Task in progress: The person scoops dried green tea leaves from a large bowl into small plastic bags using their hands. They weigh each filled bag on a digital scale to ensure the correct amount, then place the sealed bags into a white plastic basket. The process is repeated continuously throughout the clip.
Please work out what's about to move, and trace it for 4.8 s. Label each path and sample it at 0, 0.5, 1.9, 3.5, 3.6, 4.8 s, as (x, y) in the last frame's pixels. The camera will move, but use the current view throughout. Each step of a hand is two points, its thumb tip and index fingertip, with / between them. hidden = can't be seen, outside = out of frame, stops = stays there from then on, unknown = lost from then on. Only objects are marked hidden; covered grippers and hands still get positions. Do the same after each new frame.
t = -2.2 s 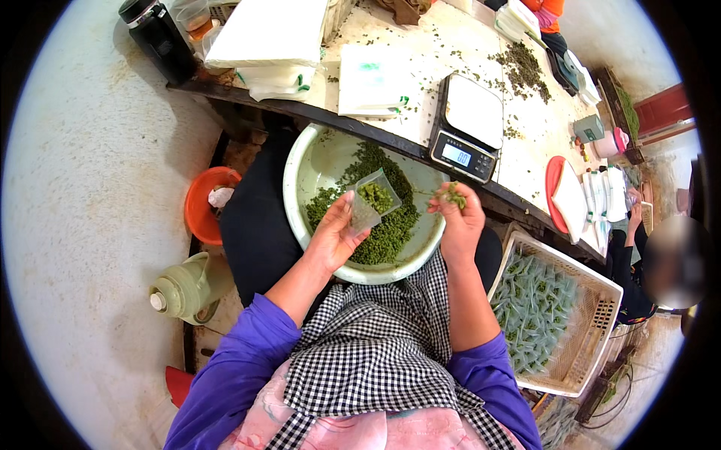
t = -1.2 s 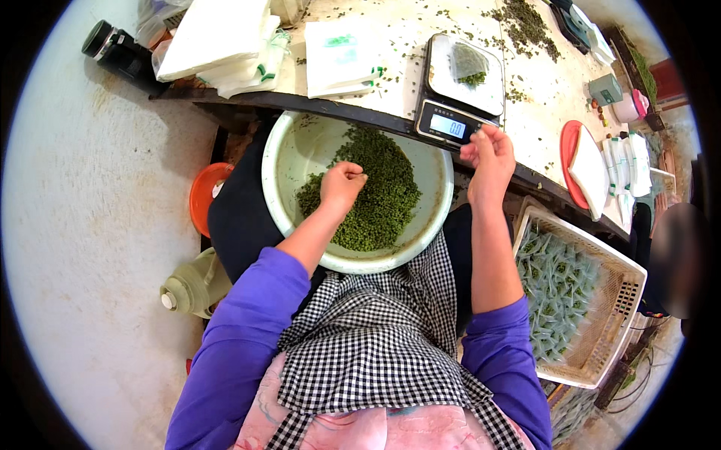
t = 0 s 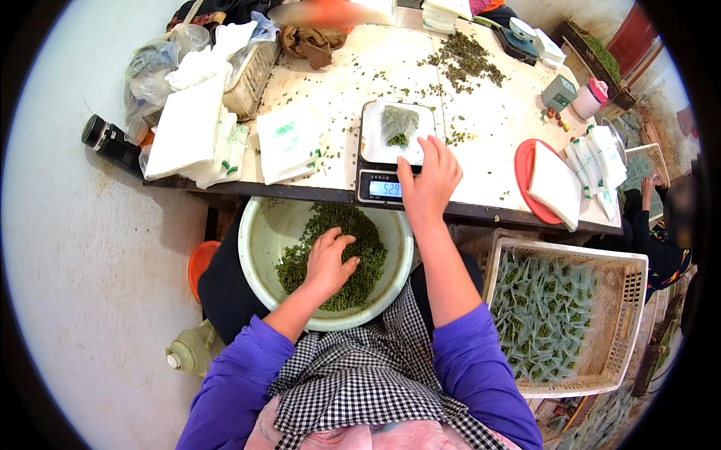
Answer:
small clear plastic bag: (399, 125) (386, 148) (488, 270) hidden hidden hidden
left hand: (355, 261)/(351, 240) (343, 240)/(330, 213) (373, 287)/(384, 256) (299, 165)/(289, 168) (299, 165)/(288, 168) (300, 298)/(304, 291)
right hand: (405, 160)/(422, 140) (403, 151)/(405, 141) (482, 289)/(484, 286) (318, 156)/(327, 142) (315, 154)/(324, 141) (337, 277)/(338, 273)

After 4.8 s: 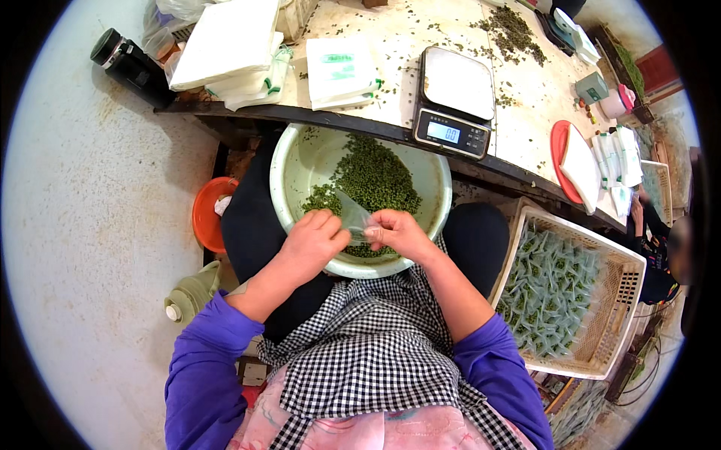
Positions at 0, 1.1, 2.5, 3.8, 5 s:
small clear plastic bag: (353, 217) (289, 164) (291, 166) (347, 223) (334, 221)
left hand: (336, 240)/(341, 232) (286, 181)/(280, 179) (278, 183)/(269, 173) (340, 239)/(338, 234) (338, 240)/(336, 239)
right hand: (373, 221)/(371, 218) (308, 176)/(331, 154) (332, 182)/(327, 154) (353, 220)/(355, 185) (359, 218)/(361, 203)

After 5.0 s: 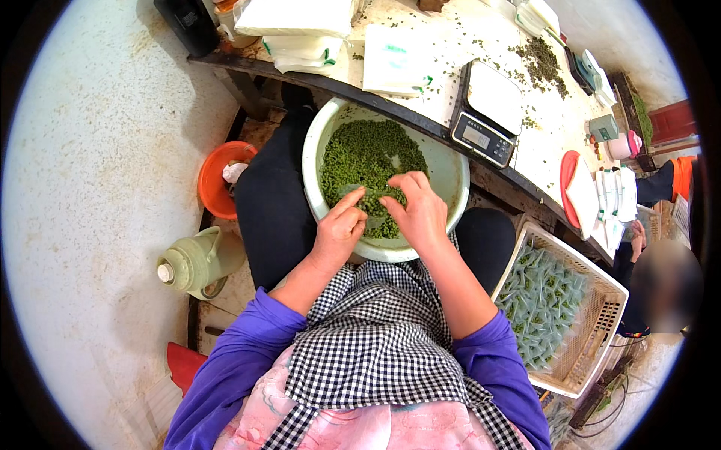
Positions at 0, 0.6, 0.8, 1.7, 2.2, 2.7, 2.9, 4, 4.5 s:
small clear plastic bag: (360, 200) (362, 195) (367, 196) (512, 93) stops
small green sprig: hidden hidden hidden hidden (394, 163) (473, 124) (505, 100) hidden hidden
left hand: (361, 219)/(361, 218) (360, 217)/(360, 216) (364, 222)/(365, 220) (364, 167)/(362, 164) (377, 168)/(371, 167) (453, 128)/(451, 125) (489, 105)/(491, 102) (366, 171)/(363, 167) (480, 115)/(480, 108)
right hand: (388, 201)/(393, 187) (384, 203)/(386, 189) (381, 203)/(386, 196) (516, 117)/(515, 112) (492, 178)/(491, 172) (474, 188)/(472, 183) (471, 189)/(469, 183) (467, 187)/(465, 181) (462, 188)/(461, 183)

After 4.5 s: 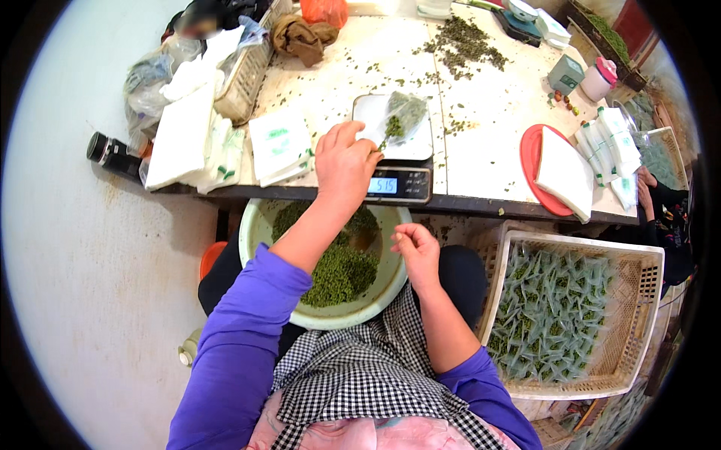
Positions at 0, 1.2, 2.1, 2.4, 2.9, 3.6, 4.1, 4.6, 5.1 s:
small clear plastic bag: (402, 117) (402, 117) (402, 117) (402, 117) (402, 117) (402, 117) (402, 117) (413, 109) (321, 265)
left hand: (375, 158)/(370, 152) (382, 166)/(374, 160) (323, 270)/(326, 256) (373, 164)/(368, 142) (390, 154)/(391, 146) (374, 148)/(375, 146) (324, 268)/(321, 270) (333, 274)/(332, 266) (331, 276)/(321, 244)
right hand: (398, 235)/(396, 230) (405, 174)/(408, 158) (358, 272)/(366, 267) (358, 267)/(361, 262) (368, 255)/(369, 250) (372, 255)/(373, 249) (416, 156)/(425, 140) (421, 124)/(430, 108) (329, 259)/(330, 249)

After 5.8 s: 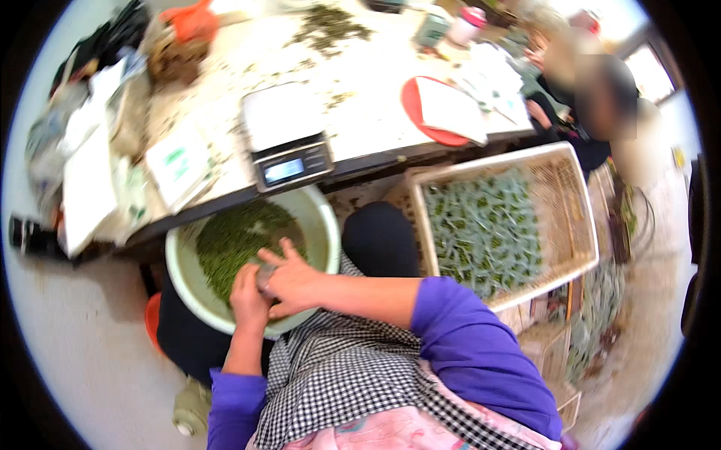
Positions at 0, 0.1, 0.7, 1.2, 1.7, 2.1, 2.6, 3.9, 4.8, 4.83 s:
small clear plastic bag: (266, 278) (266, 276) (529, 173) hidden hidden hidden hidden hidden hidden hidden
small clear plastic bag: hidden hidden hidden hidden hidden hidden (212, 172) (177, 265) (255, 281) (255, 282)
left hand: (269, 285)/(256, 267) (267, 284)/(255, 265) (306, 255)/(306, 228) (304, 263)/(303, 242) (200, 203)/(194, 191) (186, 192)/(184, 188) (205, 190)/(198, 194) (178, 286)/(171, 286) (258, 296)/(251, 293) (259, 296)/(252, 293)
right hand: (278, 312)/(268, 284) (283, 306)/(270, 283) (528, 180)/(522, 174) (512, 180)/(514, 179) (485, 139)/(484, 133) (273, 165)/(271, 149) (211, 175)/(215, 161) (219, 275)/(213, 246) (232, 266)/(228, 235) (233, 271)/(229, 238)

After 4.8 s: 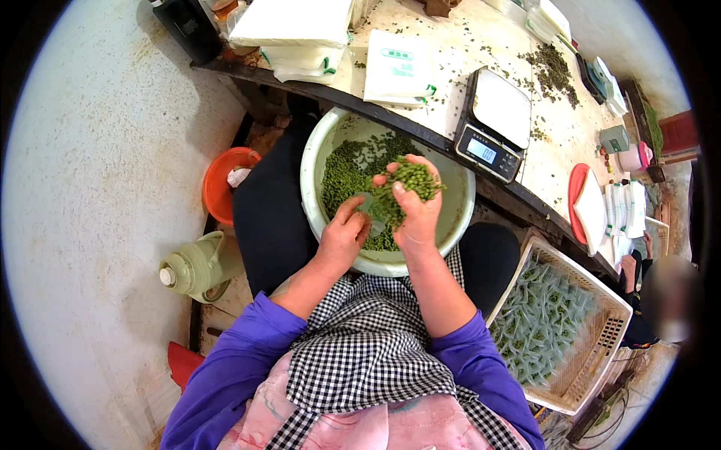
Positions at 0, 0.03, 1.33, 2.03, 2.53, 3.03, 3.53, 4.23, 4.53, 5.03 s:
small clear plastic bag: (375, 211) (374, 212) (379, 199) (384, 198) (454, 160) (495, 103) stops
left hand: (365, 225)/(364, 219) (366, 226)/(365, 220) (354, 199)/(349, 181) (356, 201)/(353, 185) (361, 190)/(361, 185) (389, 174)/(385, 165) (383, 163)/(382, 164) (401, 197)/(399, 186) (411, 199)/(411, 191) (429, 151)/(441, 162)
right hand: (395, 186)/(409, 159) (391, 190)/(407, 161) (418, 198)/(416, 188) (431, 193)/(435, 178) (483, 164)/(483, 159) (494, 172)/(494, 166) (460, 189)/(459, 182) (483, 120)/(498, 118) (490, 122)/(493, 124) (464, 163)/(472, 159)

